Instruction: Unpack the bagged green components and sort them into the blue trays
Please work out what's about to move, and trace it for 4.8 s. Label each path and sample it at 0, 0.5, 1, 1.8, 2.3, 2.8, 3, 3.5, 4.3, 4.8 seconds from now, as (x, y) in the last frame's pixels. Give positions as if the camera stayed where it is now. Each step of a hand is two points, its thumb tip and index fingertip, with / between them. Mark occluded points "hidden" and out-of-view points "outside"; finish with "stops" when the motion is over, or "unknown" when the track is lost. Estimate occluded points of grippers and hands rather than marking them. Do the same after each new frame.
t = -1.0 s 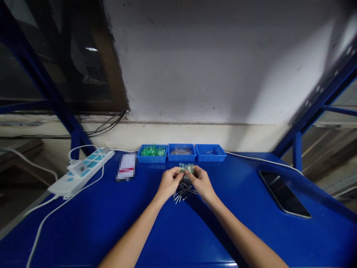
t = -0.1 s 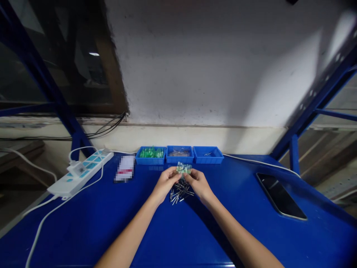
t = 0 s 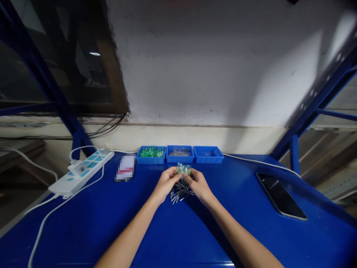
left hand: (183, 174)/(184, 170) (181, 174)/(180, 170) (182, 176)/(182, 171) (182, 176)/(181, 170) (179, 172)/(178, 168) (182, 175)/(184, 171) (181, 177)/(184, 171) (182, 179)/(185, 169) (176, 169)/(175, 168) (182, 174)/(182, 170)
right hand: (183, 173)/(183, 177) (181, 176)/(181, 177) (181, 178)/(184, 180) (180, 180)/(181, 185) (180, 176)/(181, 180) (182, 174)/(183, 178) (183, 174)/(184, 178) (183, 174)/(183, 175) (191, 169)/(190, 169) (182, 174)/(183, 177)

